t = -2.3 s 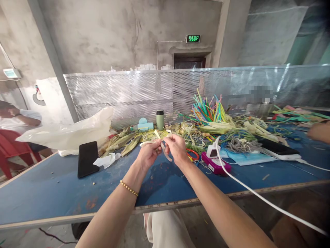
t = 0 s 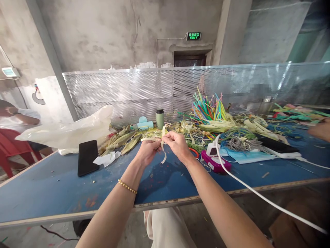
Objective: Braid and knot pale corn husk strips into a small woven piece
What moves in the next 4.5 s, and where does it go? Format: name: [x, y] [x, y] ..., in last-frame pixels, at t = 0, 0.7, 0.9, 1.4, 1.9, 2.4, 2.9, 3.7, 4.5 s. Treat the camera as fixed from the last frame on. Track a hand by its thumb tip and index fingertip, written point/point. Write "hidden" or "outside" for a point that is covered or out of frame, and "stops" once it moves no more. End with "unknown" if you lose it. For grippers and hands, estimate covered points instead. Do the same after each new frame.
left hand: [165, 140]/[163, 144] [167, 142]/[164, 143] [167, 142]/[164, 143] [166, 142]/[165, 143] [165, 145]/[161, 147] [167, 148]/[164, 150] [169, 152]/[165, 153] [162, 142]/[159, 143] [162, 143]/[159, 144]
right hand: [162, 137]/[164, 141] [163, 137]/[165, 141] [164, 136]/[166, 140] [165, 135]/[166, 139] [171, 132]/[170, 134] [162, 142]/[166, 145] stops

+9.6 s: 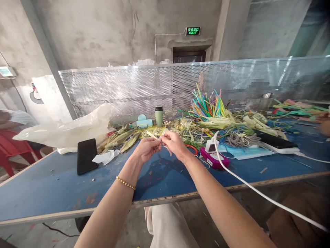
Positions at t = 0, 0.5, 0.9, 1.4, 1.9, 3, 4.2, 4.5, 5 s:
left hand: [163, 140]/[161, 142] [162, 140]/[162, 140] [160, 139]/[159, 139] [165, 146]/[163, 148] [166, 147]/[163, 150] [164, 142]/[159, 145] [160, 139]/[155, 138] [159, 138]/[154, 137] [161, 139]/[155, 140]
right hand: [159, 137]/[163, 140] [160, 135]/[162, 139] [160, 135]/[163, 140] [160, 139]/[161, 143] [162, 141]/[163, 145] [162, 141]/[161, 144] [163, 134]/[164, 132] [156, 140]/[157, 142] [160, 146]/[160, 144]

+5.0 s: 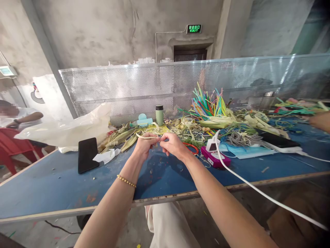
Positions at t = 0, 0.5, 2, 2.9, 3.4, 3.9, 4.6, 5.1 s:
left hand: [161, 138]/[156, 139] [162, 138]/[159, 139] [162, 135]/[160, 138] [164, 140]/[162, 139] [163, 140]/[161, 142] [166, 139]/[164, 142] [161, 140]/[157, 140] [160, 141]/[159, 140]
right hand: [161, 145]/[161, 143] [158, 141]/[162, 143] [161, 133]/[163, 137] [163, 132]/[164, 137] [164, 130]/[165, 136] [161, 135]/[162, 138] [161, 137]/[161, 136] [161, 138]/[159, 139]

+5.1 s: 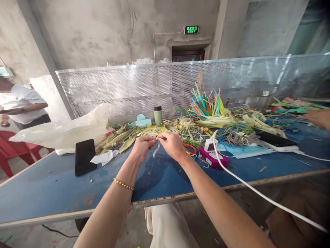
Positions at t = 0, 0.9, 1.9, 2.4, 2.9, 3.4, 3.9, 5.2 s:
left hand: [159, 142]/[157, 141] [159, 139]/[157, 142] [157, 139]/[158, 142] [160, 137]/[159, 141] [160, 138]/[159, 140] [162, 140]/[159, 144] [160, 142]/[158, 147] [164, 143]/[160, 148]
right hand: [159, 139]/[157, 140] [158, 140]/[156, 135] [157, 136]/[159, 138] [158, 135]/[159, 137] [158, 135]/[160, 138] [159, 138]/[160, 140] [164, 133]/[165, 138] [160, 136]/[162, 143]

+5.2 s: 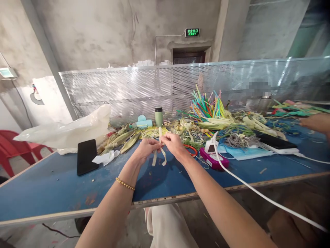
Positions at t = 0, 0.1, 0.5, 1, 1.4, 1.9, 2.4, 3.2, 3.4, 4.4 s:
left hand: [164, 144]/[161, 149] [163, 143]/[160, 148] [162, 141]/[158, 146] [162, 141]/[157, 145] [161, 142]/[158, 145] [159, 139]/[157, 140] [159, 140]/[157, 142] [159, 140]/[158, 142] [160, 142]/[159, 141] [159, 143]/[157, 142]
right hand: [161, 137]/[163, 143] [161, 136]/[164, 145] [161, 141]/[161, 145] [160, 142]/[161, 146] [162, 141]/[161, 143] [158, 142]/[158, 145] [159, 141]/[160, 146] [160, 138]/[161, 143] [160, 139]/[161, 143] [160, 140]/[155, 139]

